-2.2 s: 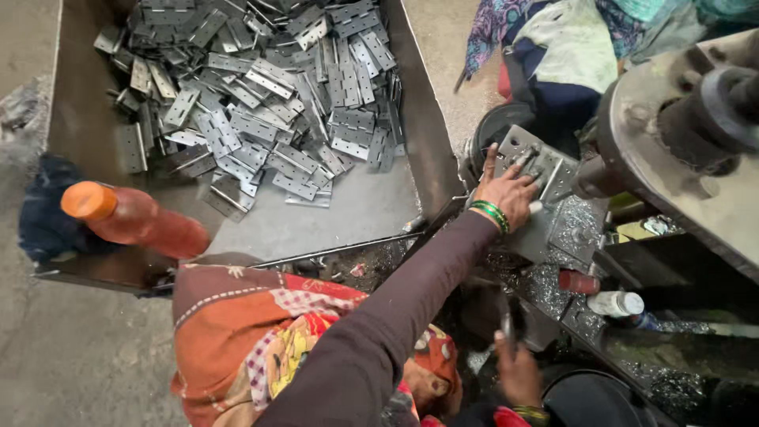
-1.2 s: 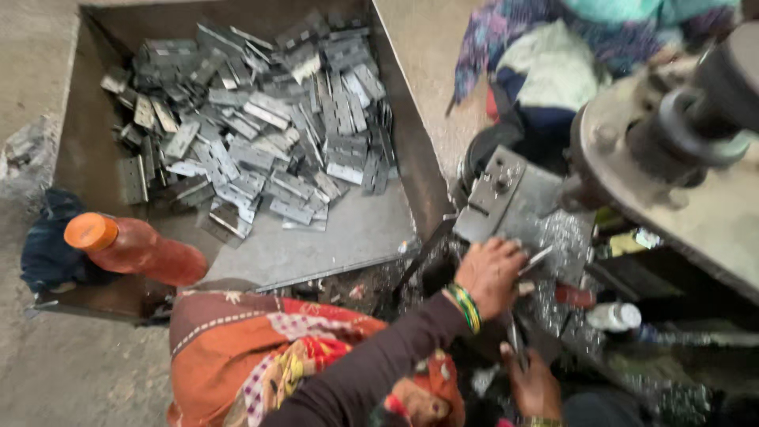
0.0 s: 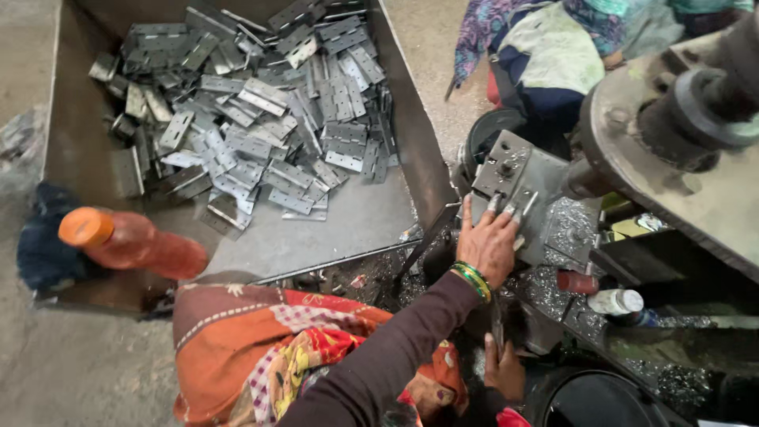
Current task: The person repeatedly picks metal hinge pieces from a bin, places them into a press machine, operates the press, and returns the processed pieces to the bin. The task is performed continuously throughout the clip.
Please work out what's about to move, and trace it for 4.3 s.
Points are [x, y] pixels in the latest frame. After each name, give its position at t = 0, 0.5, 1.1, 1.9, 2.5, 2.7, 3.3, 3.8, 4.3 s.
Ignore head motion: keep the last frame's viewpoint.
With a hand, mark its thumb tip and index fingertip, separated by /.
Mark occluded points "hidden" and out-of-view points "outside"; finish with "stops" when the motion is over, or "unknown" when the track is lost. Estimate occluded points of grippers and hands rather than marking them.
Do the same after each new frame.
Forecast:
metal press lever handle: [498, 327] [504, 327] [500, 325] [525, 329] [501, 325] [518, 322] [520, 334] [522, 344] [522, 344]
steel hinge: [517, 211] [526, 202] [534, 190] [537, 183] [540, 177] [544, 168] hidden hidden hidden
steel hinge: [226, 213] [226, 213] [226, 213] [226, 213] [226, 213] [226, 213] [226, 213] [219, 210] [253, 222]
left hand: [513, 243]/[514, 224] [515, 233]/[522, 213] [518, 215]/[525, 203] [520, 210]/[524, 207] [519, 223]/[522, 215] [533, 216]/[531, 192] [303, 212]/[273, 202] [242, 219]/[233, 215] [264, 232]/[245, 218]
right hand: [490, 335]/[502, 344] [497, 337]/[507, 349] [493, 342]/[511, 337] [516, 333]/[528, 344] [494, 335]/[506, 351] [510, 329]/[526, 338] unknown

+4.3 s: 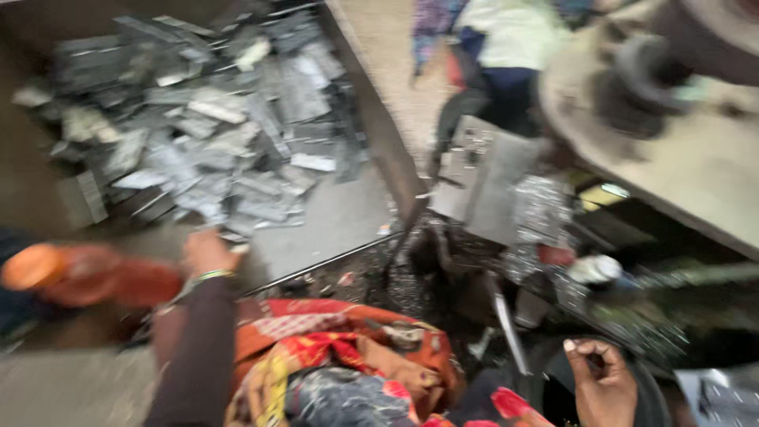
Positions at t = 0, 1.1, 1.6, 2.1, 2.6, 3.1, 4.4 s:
metal press lever handle: [505, 323] [503, 304] [502, 309] [490, 308] [499, 307] [505, 303] [491, 308]
steel hinge: [225, 236] [319, 235] [488, 219] [498, 197] [495, 202] [497, 192] [505, 164]
left hand: [240, 244]/[218, 232] [317, 232]/[306, 224] [464, 244]/[455, 230] [502, 239]/[493, 207] [491, 236]/[491, 208] [491, 217]/[493, 198] [493, 195]/[498, 179]
right hand: [570, 347]/[578, 348] [493, 320]/[509, 309] [491, 320]/[504, 314] [486, 316]/[500, 318] [494, 313]/[504, 321] [499, 312]/[507, 323] [491, 313]/[500, 323]

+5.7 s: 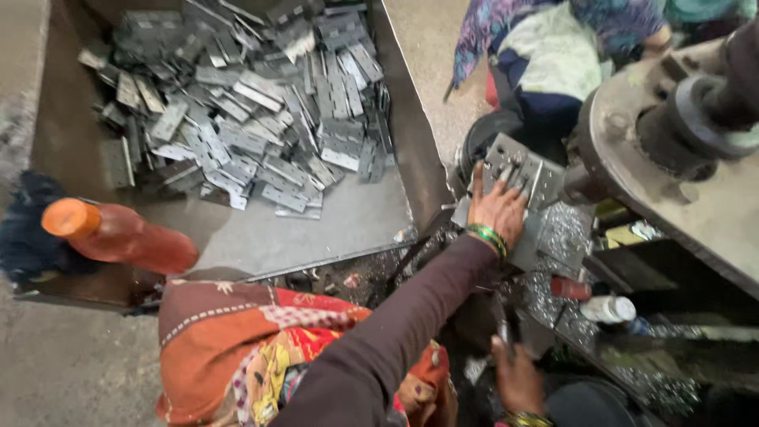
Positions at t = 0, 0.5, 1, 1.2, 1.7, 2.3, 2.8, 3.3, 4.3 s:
metal press lever handle: [504, 331] [497, 329] [488, 336] [503, 330] [494, 322] [499, 328] [495, 332] [494, 335] [514, 335]
steel hinge: [531, 181] [532, 181] [534, 183] [532, 186] [509, 260] [511, 230] [517, 219] [518, 224] [525, 197]
left hand: [516, 208]/[524, 188] [519, 206]/[526, 188] [518, 204]/[528, 187] [525, 213]/[529, 185] [489, 257]/[513, 245] [510, 261]/[510, 229] [510, 257]/[509, 230] [508, 258]/[511, 228] [514, 224]/[519, 209]
right hand: [497, 338]/[515, 346] [491, 339]/[499, 348] [478, 344]/[486, 354] [493, 341]/[500, 353] [486, 334]/[495, 341] [487, 335]/[496, 342] [487, 343]/[488, 351] [488, 343]/[495, 354] [505, 349]/[510, 347]

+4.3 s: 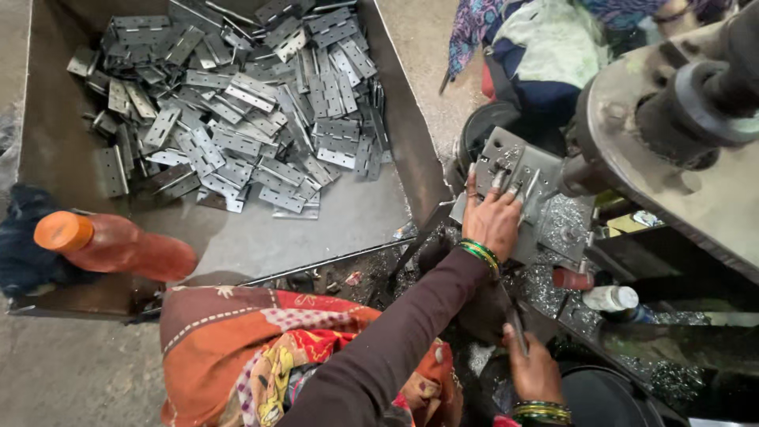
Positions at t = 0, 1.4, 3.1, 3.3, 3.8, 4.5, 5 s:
metal press lever handle: [517, 327] [495, 327] hidden [513, 319] [508, 331] [517, 327] [515, 329]
steel hinge: [524, 190] [532, 176] hidden hidden hidden hidden hidden
steel hinge: [282, 193] [282, 193] [305, 218] [338, 220] [523, 230] [530, 219] [535, 211]
left hand: [513, 217]/[518, 202] [521, 204]/[525, 191] [293, 215]/[296, 204] [334, 222]/[339, 209] [466, 247]/[495, 236] [510, 263]/[505, 231] [536, 255]/[527, 211]
right hand: [509, 342]/[514, 340] [488, 341]/[495, 349] unknown

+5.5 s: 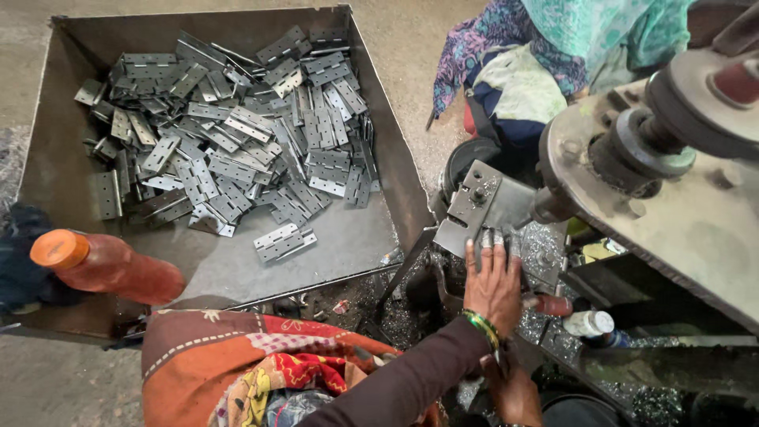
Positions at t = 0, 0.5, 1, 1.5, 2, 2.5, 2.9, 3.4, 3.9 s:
metal press lever handle: [502, 358] [495, 355] [489, 353] [490, 354] [499, 350] [495, 358] [474, 354] [476, 351] [482, 351]
steel hinge: [504, 247] [495, 265] [494, 268] [499, 252] [496, 243] [500, 246] [497, 240] [503, 232] [502, 230]
left hand: [524, 303]/[509, 248] [484, 286]/[488, 267] [479, 280]/[485, 264] [491, 295]/[495, 255] [488, 272]/[489, 247] [490, 276]/[492, 249] [485, 266]/[489, 247] [488, 257]/[491, 244] [489, 254]/[493, 240]
right hand: [485, 358]/[504, 348] [481, 358]/[493, 359] [478, 359]/[486, 362] [477, 359]/[486, 361] [486, 353]/[498, 360] [490, 359]/[490, 376] [468, 363]/[472, 368] [476, 362]/[475, 366] [479, 360]/[483, 370]

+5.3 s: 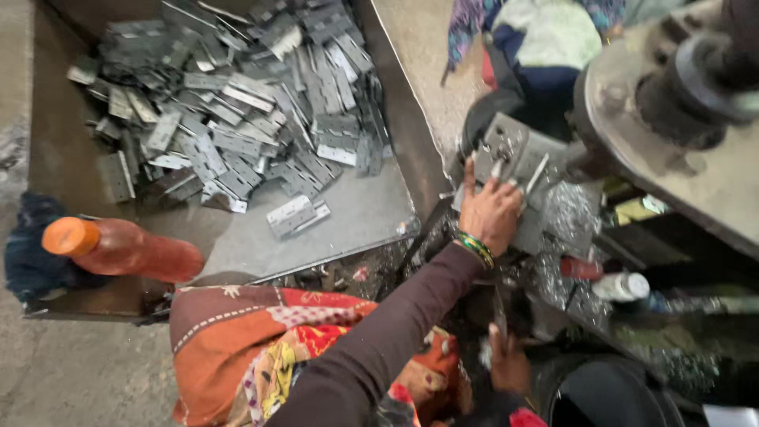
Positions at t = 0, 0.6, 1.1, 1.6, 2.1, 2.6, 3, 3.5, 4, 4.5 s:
metal press lever handle: [499, 317] [524, 318] [518, 317] [502, 317] [497, 317] [513, 316] [509, 310] [510, 311] [517, 318] [525, 312]
steel hinge: [533, 176] [534, 169] [536, 170] [534, 166] [536, 167] [524, 208] [519, 240] [523, 214] [519, 207] [525, 207]
left hand: [514, 204]/[522, 193] [509, 204]/[515, 196] [518, 201]/[524, 193] [515, 195]/[526, 178] [518, 197]/[526, 182] [526, 254]/[515, 213] [504, 247]/[523, 226] [515, 225]/[513, 206] [541, 270]/[523, 240] [516, 236]/[516, 212]
right hand: [492, 334]/[505, 331] [514, 318]/[518, 337] [510, 322]/[527, 326] [494, 329]/[509, 334] [492, 327]/[506, 331] [506, 320]/[515, 328] [500, 318]/[509, 327] [503, 321]/[513, 332] [504, 323]/[515, 331] [511, 318]/[525, 321]

